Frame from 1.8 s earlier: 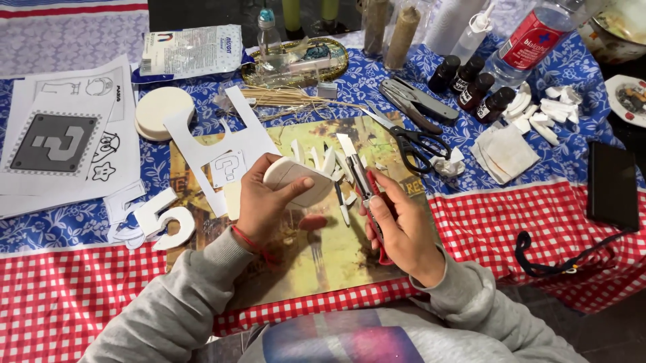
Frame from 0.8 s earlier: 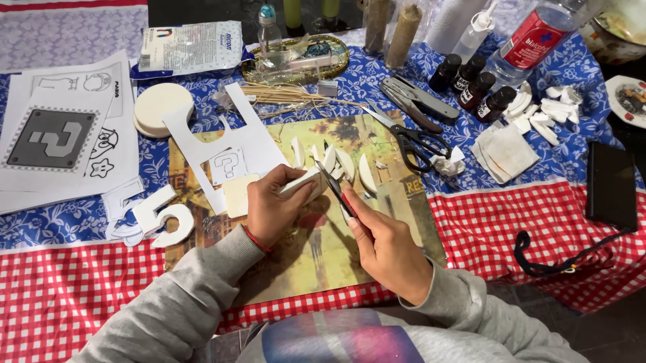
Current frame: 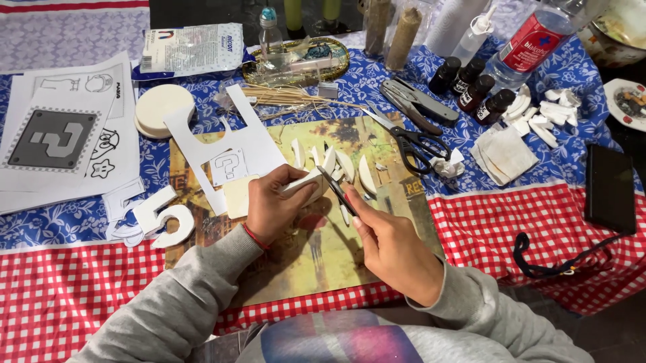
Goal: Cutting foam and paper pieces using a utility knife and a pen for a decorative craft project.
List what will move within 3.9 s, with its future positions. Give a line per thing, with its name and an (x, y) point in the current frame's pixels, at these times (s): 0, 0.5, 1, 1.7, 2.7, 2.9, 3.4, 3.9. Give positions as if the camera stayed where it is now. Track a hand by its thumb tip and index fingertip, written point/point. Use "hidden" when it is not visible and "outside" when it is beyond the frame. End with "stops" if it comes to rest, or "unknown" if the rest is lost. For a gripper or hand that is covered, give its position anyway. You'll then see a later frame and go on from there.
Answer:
red utility knife: (343, 201) (341, 197) (339, 196) (336, 201) (336, 207) (336, 208) (367, 191) (347, 194)
left hand: (312, 185)/(307, 176) (311, 183)/(305, 175) (311, 183)/(304, 175) (309, 181)/(302, 174) (305, 177)/(298, 171) (301, 173)/(294, 167) (298, 172)/(290, 164) (306, 188)/(300, 171)
right hand: (355, 225)/(346, 183) (352, 222)/(344, 179) (349, 220)/(342, 176) (347, 223)/(339, 182) (348, 230)/(338, 196) (344, 228)/(337, 194) (368, 203)/(370, 167) (351, 215)/(349, 178)

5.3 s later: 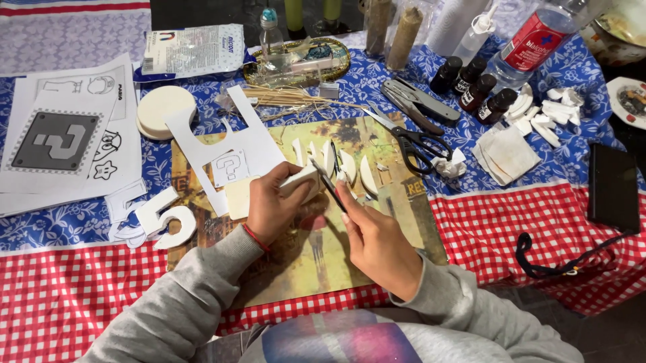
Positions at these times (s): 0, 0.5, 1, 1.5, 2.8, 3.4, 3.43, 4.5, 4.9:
white foam piece with pen outline: (301, 183) (301, 183) (301, 182) (299, 180) (298, 178) (298, 177) (297, 176) (314, 196) (307, 182)
red utility knife: (336, 196) (336, 195) (336, 197) (333, 197) (332, 202) (333, 201) (331, 201) (344, 168) (348, 194)
left hand: (308, 182)/(303, 173) (310, 183)/(302, 174) (307, 181)/(302, 172) (309, 179)/(302, 170) (310, 181)/(298, 171) (309, 181)/(297, 171) (308, 179)/(296, 170) (326, 207)/(323, 191) (309, 188)/(302, 174)
right hand: (345, 222)/(339, 177) (343, 218)/(338, 174) (350, 226)/(342, 181) (342, 220)/(335, 176) (341, 222)/(334, 187) (342, 221)/(335, 185) (342, 223)/(334, 186) (336, 195)/(344, 159) (354, 223)/(352, 181)

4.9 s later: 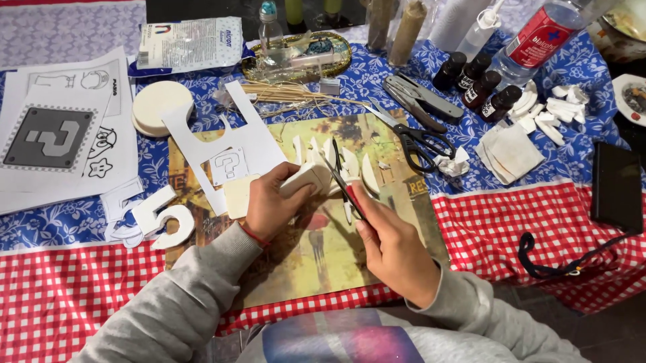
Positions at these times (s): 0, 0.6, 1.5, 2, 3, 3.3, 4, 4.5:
red utility knife: (350, 195) (344, 201) (343, 205) (336, 201) (336, 202) (334, 204) (338, 212) (339, 213)
right hand: (356, 224)/(354, 181) (353, 228)/(346, 191) (357, 236)/(345, 193) (347, 228)/(337, 183) (349, 228)/(336, 187) (349, 232)/(336, 192) (351, 238)/(339, 199) (352, 234)/(341, 197)

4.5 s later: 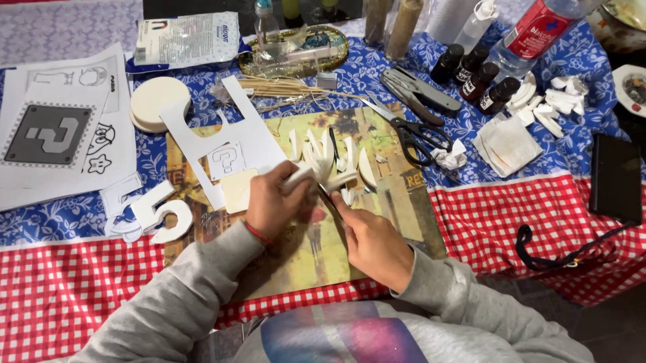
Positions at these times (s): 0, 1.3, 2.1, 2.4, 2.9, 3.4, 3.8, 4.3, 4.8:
white foam piece with pen outline: (300, 179) (306, 206) (306, 207) (306, 206) (304, 206) (303, 204) (307, 209) (311, 211) (312, 210)
red utility knife: (334, 207) (345, 220) (344, 218) (344, 217) (353, 220) (376, 199) (373, 202) (357, 214) (353, 217)
left hand: (309, 185)/(301, 177) (317, 233)/(319, 204) (320, 234)/(319, 204) (318, 233)/(319, 205) (318, 230)/(312, 201) (311, 230)/(320, 189) (298, 235)/(308, 185) (323, 238)/(317, 196) (322, 238)/(323, 206)
right hand: (347, 228)/(336, 191) (354, 242)/(346, 204) (357, 239)/(344, 203) (361, 245)/(346, 206) (365, 239)/(354, 204) (375, 214)/(373, 184) (375, 220)/(374, 191) (366, 235)/(356, 201) (363, 238)/(353, 204)

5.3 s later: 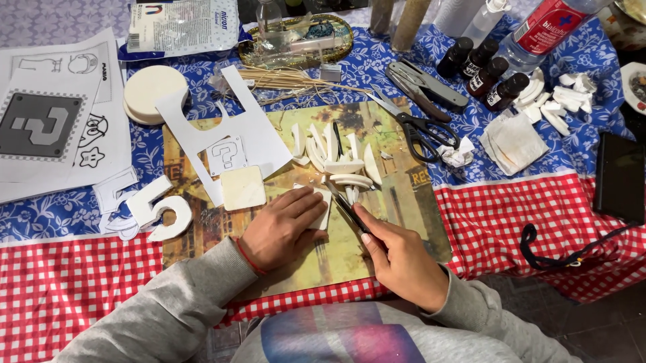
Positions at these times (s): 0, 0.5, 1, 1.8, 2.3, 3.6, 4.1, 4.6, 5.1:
white foam piece with pen outline: (312, 207) (312, 206) (303, 203) (301, 205) (300, 205) (312, 215) (310, 215) (300, 214) (302, 210)
red utility knife: (353, 216) (360, 223) (361, 217) (344, 211) (343, 210) (373, 190) (370, 180) (361, 224) (342, 228)
left hand: (322, 236)/(324, 204) (321, 232)/(323, 203) (309, 227)/(316, 199) (314, 228)/(315, 209) (313, 228)/(314, 209) (324, 234)/(315, 191) (322, 237)/(313, 193) (321, 217)/(306, 193) (315, 221)/(303, 187)
right hand: (364, 239)/(354, 202) (371, 245)/(361, 209) (367, 235)/(354, 200) (357, 235)/(343, 198) (358, 232)/(343, 196) (345, 217)/(354, 205) (346, 201)/(349, 186) (354, 239)/(361, 193) (353, 252)/(348, 212)

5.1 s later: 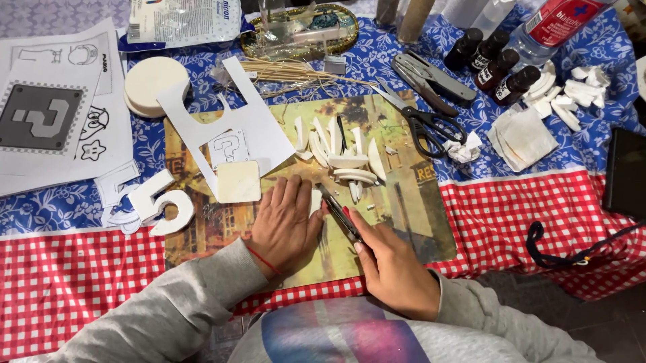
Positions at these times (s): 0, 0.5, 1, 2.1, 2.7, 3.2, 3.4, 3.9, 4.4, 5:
white foam piece with pen outline: (306, 205) (305, 205) (306, 205) (301, 198) (299, 198) (300, 199) (298, 180) (298, 189) (316, 190) (284, 168)
red utility knife: (346, 223) (348, 224) (364, 214) (353, 212) (348, 209) (362, 215) (386, 199) (388, 158) (374, 115) (346, 171)
left hand: (319, 215)/(307, 181) (320, 213)/(307, 179) (324, 221)/(306, 170) (322, 225)/(322, 205) (319, 224)/(321, 206) (321, 226)/(319, 204) (321, 226)/(306, 177) (317, 214)/(299, 163) (324, 223)/(322, 162) (278, 163)/(308, 149)
right hand: (358, 247)/(352, 206) (364, 253)/(354, 213) (374, 237)/(366, 195) (365, 232)/(353, 196) (360, 229)/(344, 192) (380, 236)/(363, 201) (394, 224)/(385, 183) (370, 185)/(378, 174) (348, 155)/(353, 149) (353, 195)/(353, 148)

